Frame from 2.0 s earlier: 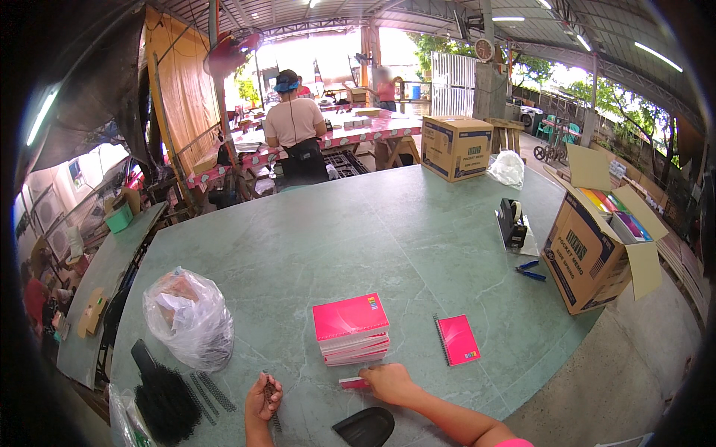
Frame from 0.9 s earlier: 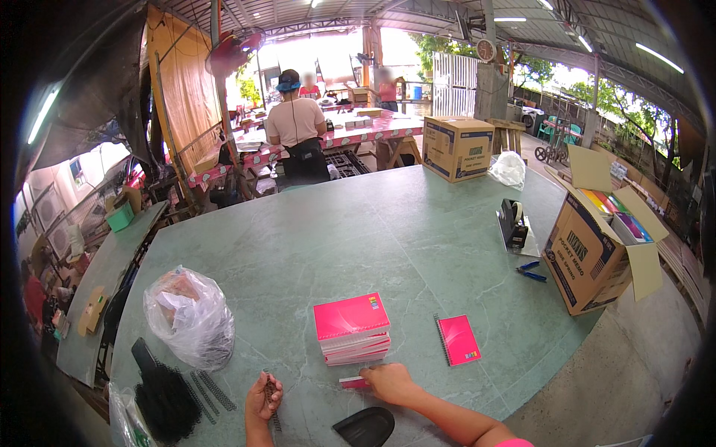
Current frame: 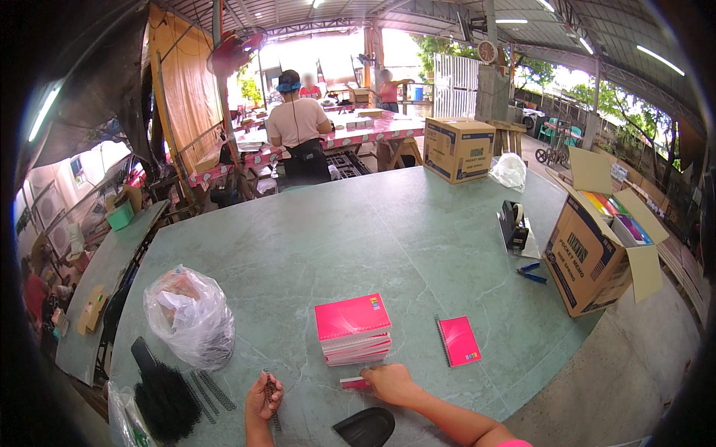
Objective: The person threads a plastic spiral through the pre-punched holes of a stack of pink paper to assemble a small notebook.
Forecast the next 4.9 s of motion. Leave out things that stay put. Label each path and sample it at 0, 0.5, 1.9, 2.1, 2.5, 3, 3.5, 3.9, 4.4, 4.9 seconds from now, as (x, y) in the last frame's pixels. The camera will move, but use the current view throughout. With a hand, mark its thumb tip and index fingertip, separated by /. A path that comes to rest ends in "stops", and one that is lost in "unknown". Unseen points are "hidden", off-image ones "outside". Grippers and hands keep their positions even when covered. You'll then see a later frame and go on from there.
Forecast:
black plastic spiral coil: (272, 402) (272, 403) (272, 402) (272, 402) (272, 402) (290, 406) (315, 390) (317, 389) (317, 407) (317, 389)
left hand: (257, 372)/(268, 382) (257, 372)/(268, 382) (257, 372)/(268, 382) (257, 372)/(269, 382) (257, 372)/(269, 382) (290, 380)/(302, 386) (329, 383)/(331, 381) (328, 383)/(329, 385) (322, 380)/(326, 385) (330, 381)/(328, 383)
right hand: (374, 388)/(364, 377) (374, 388)/(365, 377) (374, 387)/(364, 377) (374, 387)/(364, 377) (371, 384)/(365, 377) (359, 384)/(352, 376) (352, 375)/(349, 367) (355, 377)/(348, 370) (352, 379)/(342, 372) (343, 384)/(337, 377)

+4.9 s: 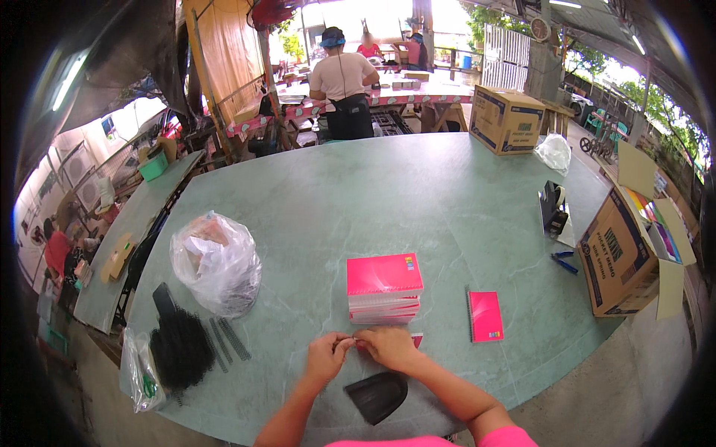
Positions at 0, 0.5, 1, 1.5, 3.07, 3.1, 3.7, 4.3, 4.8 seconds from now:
black plastic spiral coil: (337, 346) (341, 344) (343, 338) stops
right hand: (363, 344)/(358, 336) (361, 345)/(358, 337) (356, 343)/(357, 329) (359, 342)/(356, 330) (364, 343)/(368, 335) (364, 343)/(368, 336) (369, 343)/(373, 338) (366, 339)/(373, 333) (373, 340)/(371, 329)

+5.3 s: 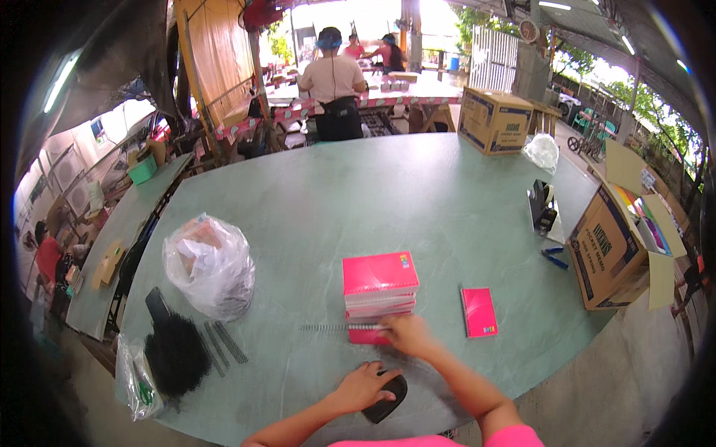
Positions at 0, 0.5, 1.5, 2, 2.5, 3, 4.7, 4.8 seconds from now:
small pink notebook: (377, 334) (389, 328) (384, 340) (390, 341) (383, 338) (381, 340) (479, 309) (480, 310)
black plastic spiral coil: (345, 327) (373, 322) (361, 334) (373, 335) (373, 337) (368, 338) (496, 306) (496, 307)
black rubber pad: (383, 396) (350, 333) (379, 350) (385, 410) stops
left hand: (388, 392)/(389, 372) (346, 330)/(343, 314) (371, 338)/(376, 325) (397, 359)/(392, 347) (379, 346)/(373, 334) (391, 344)/(384, 331) (360, 352)/(356, 340) (360, 349)/(356, 340)
right hand: (382, 333)/(382, 322) (392, 333)/(390, 324) (387, 344)/(379, 334) (389, 343)/(382, 332) (389, 341)/(384, 334) (385, 346)/(383, 339) (488, 312)/(492, 306) (489, 313)/(492, 306)

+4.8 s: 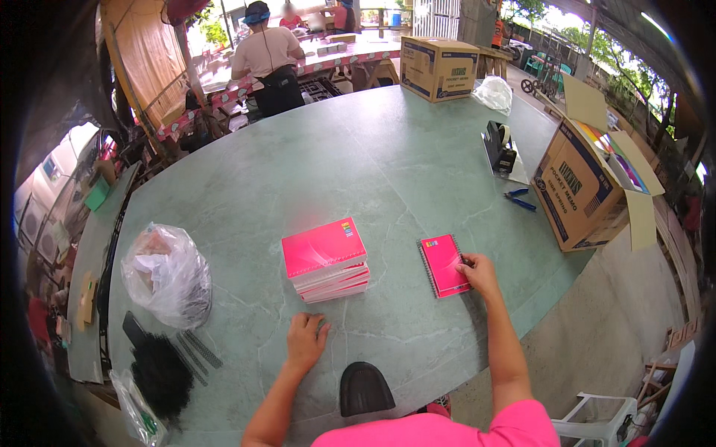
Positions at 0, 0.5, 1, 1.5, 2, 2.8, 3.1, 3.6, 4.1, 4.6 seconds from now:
small pink notebook: (323, 247) (323, 247) (325, 254) (344, 316) (352, 317) (349, 319) (347, 315) (343, 319) (347, 317) (349, 317)
black plastic spiral coil: (192, 354) (192, 354) (192, 354) (192, 354) (192, 354) (196, 338) (194, 352) (305, 335) (296, 328) (302, 327)
left hand: (327, 329)/(320, 319) (326, 328)/(321, 320) (327, 326)/(322, 319) (223, 326)/(215, 325) (214, 359)/(200, 355) (201, 345)/(194, 350) (193, 336)/(188, 333) (310, 349)/(299, 315) (299, 330)/(300, 326) (307, 330)/(303, 323)
right hand: (456, 267)/(459, 259) (457, 263)/(459, 247) (326, 277)/(314, 264) (349, 317)/(338, 311) (349, 319)/(344, 313) (341, 320)/(337, 312) (336, 321)/(330, 315) (330, 326)/(323, 317) stops

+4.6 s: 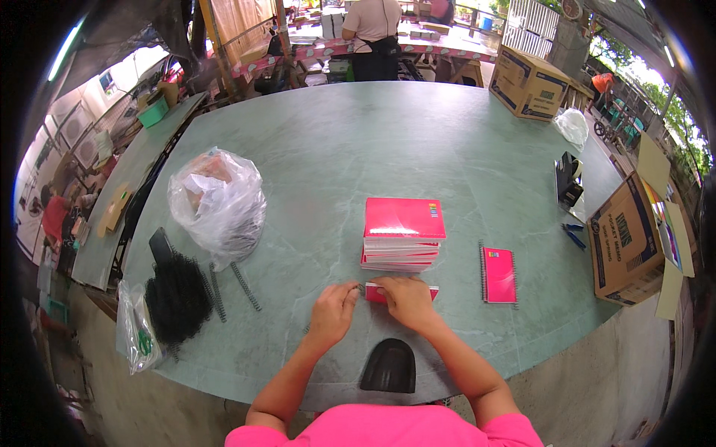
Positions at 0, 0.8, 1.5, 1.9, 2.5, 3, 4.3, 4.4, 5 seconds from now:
black rubber pad: (389, 367) (389, 367) (389, 367) (389, 367) (389, 367) (389, 367) (368, 303) (356, 285) (366, 342)
left hand: (357, 294)/(353, 286) (357, 300)/(352, 289) (359, 293)/(350, 292) (358, 297)/(353, 292) (354, 296)/(347, 295) (353, 297)/(345, 291) (359, 293)/(361, 278) (355, 285)/(353, 268) (362, 290)/(356, 275)
right hand: (381, 293)/(375, 283) (368, 289)/(371, 281) (374, 297)/(374, 289) (369, 298)/(371, 287) (366, 299)/(369, 290) (372, 303)/(370, 289) (399, 297)/(396, 286) (399, 298)/(397, 288) (394, 291)/(391, 277)

